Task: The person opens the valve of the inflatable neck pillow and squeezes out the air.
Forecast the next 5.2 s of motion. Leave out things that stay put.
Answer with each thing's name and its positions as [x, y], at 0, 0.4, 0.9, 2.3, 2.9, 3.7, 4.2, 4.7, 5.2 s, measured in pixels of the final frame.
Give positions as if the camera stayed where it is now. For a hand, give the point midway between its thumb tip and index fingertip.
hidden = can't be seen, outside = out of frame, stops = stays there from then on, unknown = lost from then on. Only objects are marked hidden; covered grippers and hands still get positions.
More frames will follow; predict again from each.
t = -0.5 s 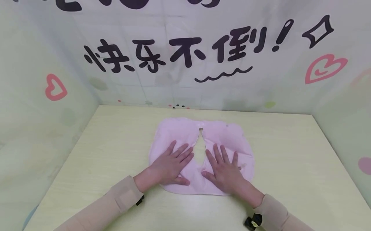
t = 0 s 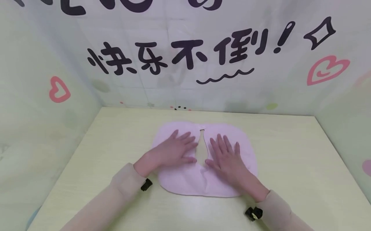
left hand: [192, 151] [188, 133] [189, 136] [192, 156] [191, 169] [189, 133] [190, 133] [190, 136] [184, 134]
right hand: [203, 148] [204, 133] [206, 136] [198, 154] [201, 165] [207, 135] unknown

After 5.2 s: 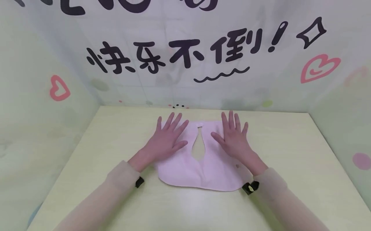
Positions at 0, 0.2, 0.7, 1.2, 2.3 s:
left hand: [182, 132] [178, 143] [184, 161] unknown
right hand: [211, 125] [207, 137] unknown

